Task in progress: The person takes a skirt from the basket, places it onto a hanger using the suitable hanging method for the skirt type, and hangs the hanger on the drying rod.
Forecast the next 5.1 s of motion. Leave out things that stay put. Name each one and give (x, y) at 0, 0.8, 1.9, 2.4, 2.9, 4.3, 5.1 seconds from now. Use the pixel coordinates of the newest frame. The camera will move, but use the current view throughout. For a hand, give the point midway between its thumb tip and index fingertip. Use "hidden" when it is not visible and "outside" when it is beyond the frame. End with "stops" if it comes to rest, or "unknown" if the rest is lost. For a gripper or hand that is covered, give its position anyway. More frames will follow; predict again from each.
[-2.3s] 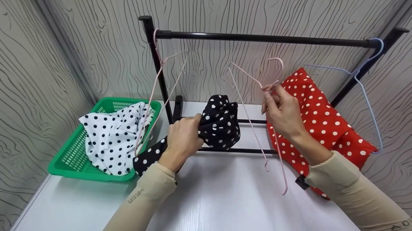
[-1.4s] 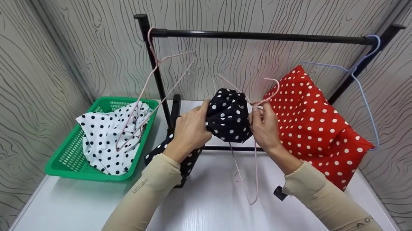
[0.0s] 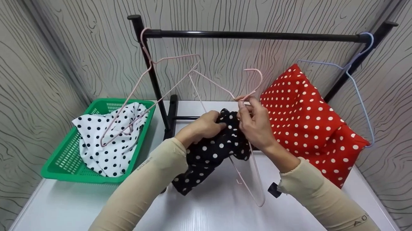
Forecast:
black polka dot skirt: (211, 149) (206, 157) (216, 151) (231, 180) (228, 174) (194, 142) (191, 143)
pink wire hanger: (237, 122) (238, 123) (237, 118) (239, 110) (239, 109) (238, 123) (239, 126)
left hand: (229, 129) (218, 111) (221, 129) (247, 162) (240, 144) (194, 100) (189, 99)
right hand: (241, 109) (240, 113) (245, 105) (247, 100) (249, 98) (245, 117) (248, 122)

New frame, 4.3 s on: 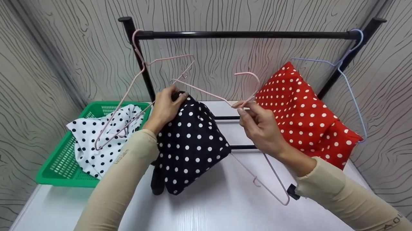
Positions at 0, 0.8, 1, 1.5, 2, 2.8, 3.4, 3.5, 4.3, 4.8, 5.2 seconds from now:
black polka dot skirt: (190, 142) (188, 144) (188, 144) (192, 144) (198, 148) (204, 154) (203, 155) (202, 154) (202, 148) (197, 147) (200, 132)
pink wire hanger: (233, 122) (234, 125) (234, 125) (238, 118) (240, 108) (232, 101) (230, 100) (228, 99) (222, 89) (223, 87) (215, 84)
left hand: (189, 101) (184, 100) (183, 99) (182, 102) (192, 110) (188, 138) (183, 143) (183, 143) (183, 137) (183, 137) (176, 137)
right hand: (240, 116) (243, 121) (244, 121) (251, 113) (255, 102) (242, 93) (236, 92) (235, 91) (216, 101) (207, 124) (237, 96)

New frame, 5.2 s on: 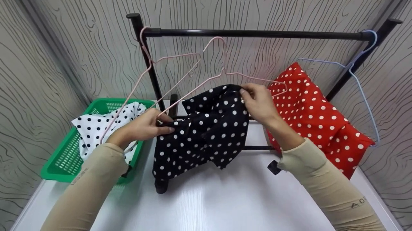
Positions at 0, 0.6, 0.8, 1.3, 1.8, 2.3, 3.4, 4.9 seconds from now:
black polka dot skirt: (205, 132) (214, 136) (213, 135) (219, 137) (222, 138) (221, 144) (226, 141) (230, 141)
pink wire hanger: (221, 83) (222, 83) (225, 86) (222, 84) (222, 84) (224, 89) (235, 79) (236, 93)
left hand: (181, 136) (177, 133) (178, 132) (176, 134) (175, 135) (172, 135) (165, 105) (176, 123)
right hand: (244, 96) (280, 103) (273, 112) (287, 120) (294, 115) (273, 102) (288, 102) (281, 117)

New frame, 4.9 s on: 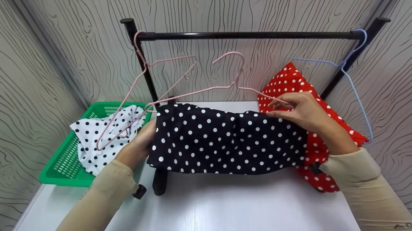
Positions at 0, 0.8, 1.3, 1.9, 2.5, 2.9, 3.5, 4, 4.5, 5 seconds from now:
black polka dot skirt: (227, 141) (226, 140) (224, 137) (225, 136) (222, 141) (222, 137) (229, 139) (227, 155) (234, 149) (237, 149)
pink wire hanger: (232, 94) (228, 93) (235, 88) (236, 84) (228, 91) (229, 89) (237, 86) (232, 97) (240, 89) (241, 88)
left hand: (173, 124) (170, 118) (152, 127) (163, 115) (172, 116) (162, 108) (160, 104) (170, 112) (169, 123) (168, 116)
right hand: (276, 117) (284, 128) (282, 120) (282, 120) (274, 123) (274, 122) (281, 123) (285, 128) (295, 122) (294, 127)

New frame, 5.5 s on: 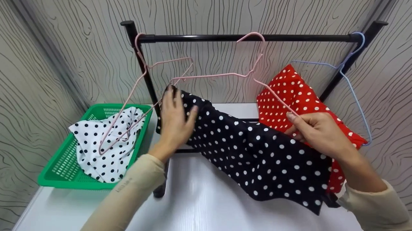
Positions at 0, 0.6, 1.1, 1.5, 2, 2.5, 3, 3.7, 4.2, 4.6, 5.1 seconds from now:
black polka dot skirt: (250, 151) (250, 148) (246, 148) (243, 117) (260, 108) (263, 108) (269, 111) (277, 119) (279, 120) (280, 122) (282, 122)
pink wire hanger: (245, 87) (251, 80) (258, 77) (266, 69) (287, 67) (293, 66) (304, 69) (306, 74) (309, 74) stops
left hand: (194, 103) (241, 107) (251, 111) (266, 117) (284, 130) (291, 132) (299, 142) (310, 160) (292, 161) (232, 145) (113, 124)
right hand: (292, 130) (285, 135) (277, 133) (279, 126) (292, 117) (298, 114) (309, 118) (316, 123) (320, 124) (323, 124) (327, 123)

